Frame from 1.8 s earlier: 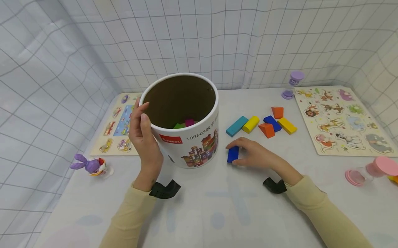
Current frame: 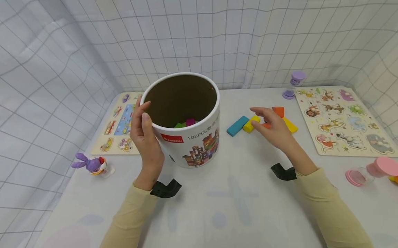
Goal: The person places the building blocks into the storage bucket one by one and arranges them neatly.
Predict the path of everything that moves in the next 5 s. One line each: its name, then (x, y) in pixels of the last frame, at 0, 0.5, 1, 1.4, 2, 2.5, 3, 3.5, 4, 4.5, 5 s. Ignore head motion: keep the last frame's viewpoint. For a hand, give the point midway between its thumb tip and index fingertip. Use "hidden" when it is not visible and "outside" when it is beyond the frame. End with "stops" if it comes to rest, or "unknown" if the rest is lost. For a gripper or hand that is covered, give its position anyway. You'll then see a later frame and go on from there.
yellow cylinder block: (251, 125) (250, 125) (250, 125) (252, 123) (248, 113) (222, 122) (218, 116) (202, 114) hidden hidden hidden
right hand: (244, 116) (240, 124) (241, 123) (242, 119) (241, 109) (215, 121) (209, 121) (192, 114) (192, 117) (250, 118) (271, 130)

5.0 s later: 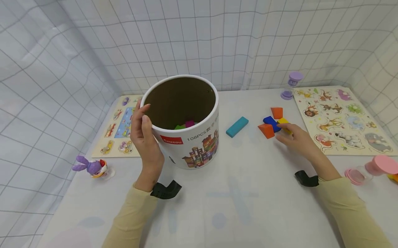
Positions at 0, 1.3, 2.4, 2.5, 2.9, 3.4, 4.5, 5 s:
orange triangular block: (267, 130) (257, 135) (256, 124) (255, 124) (252, 124) (252, 122) (213, 89) hidden
right hand: (270, 130) (246, 138) (248, 123) (248, 122) (251, 120) (254, 117) (210, 85) (220, 105)

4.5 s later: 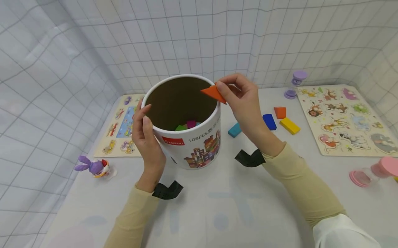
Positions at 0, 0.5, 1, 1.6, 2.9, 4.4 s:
yellow rectangular block: (290, 126) (290, 126) (287, 127) (286, 127) (279, 111) (235, 117)
right hand: (212, 86) (222, 105) (270, 126) (275, 129) (278, 112) (236, 122)

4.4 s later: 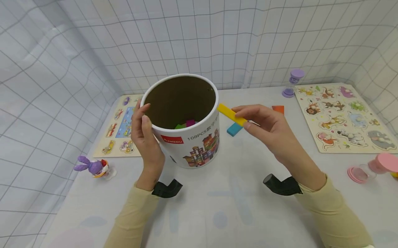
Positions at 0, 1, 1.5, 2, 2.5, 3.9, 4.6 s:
yellow rectangular block: (233, 115) (199, 117) hidden hidden hidden hidden hidden
right hand: (234, 120) (195, 118) (223, 120) (249, 119) (245, 130) (250, 123) (252, 120)

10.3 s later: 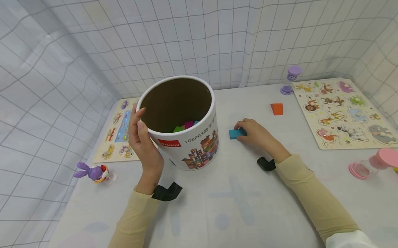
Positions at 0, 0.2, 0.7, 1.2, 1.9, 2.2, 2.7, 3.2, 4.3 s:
teal long block: (238, 133) (237, 134) (242, 126) (244, 103) (182, 121) hidden hidden hidden hidden
orange triangular block: (277, 109) (277, 109) (277, 109) (277, 109) (277, 109) (277, 109) (277, 109) (277, 106) (204, 103)
right hand: (229, 134) (229, 135) (231, 122) (239, 94) (179, 99) (211, 96) (268, 100) (267, 106) (199, 103)

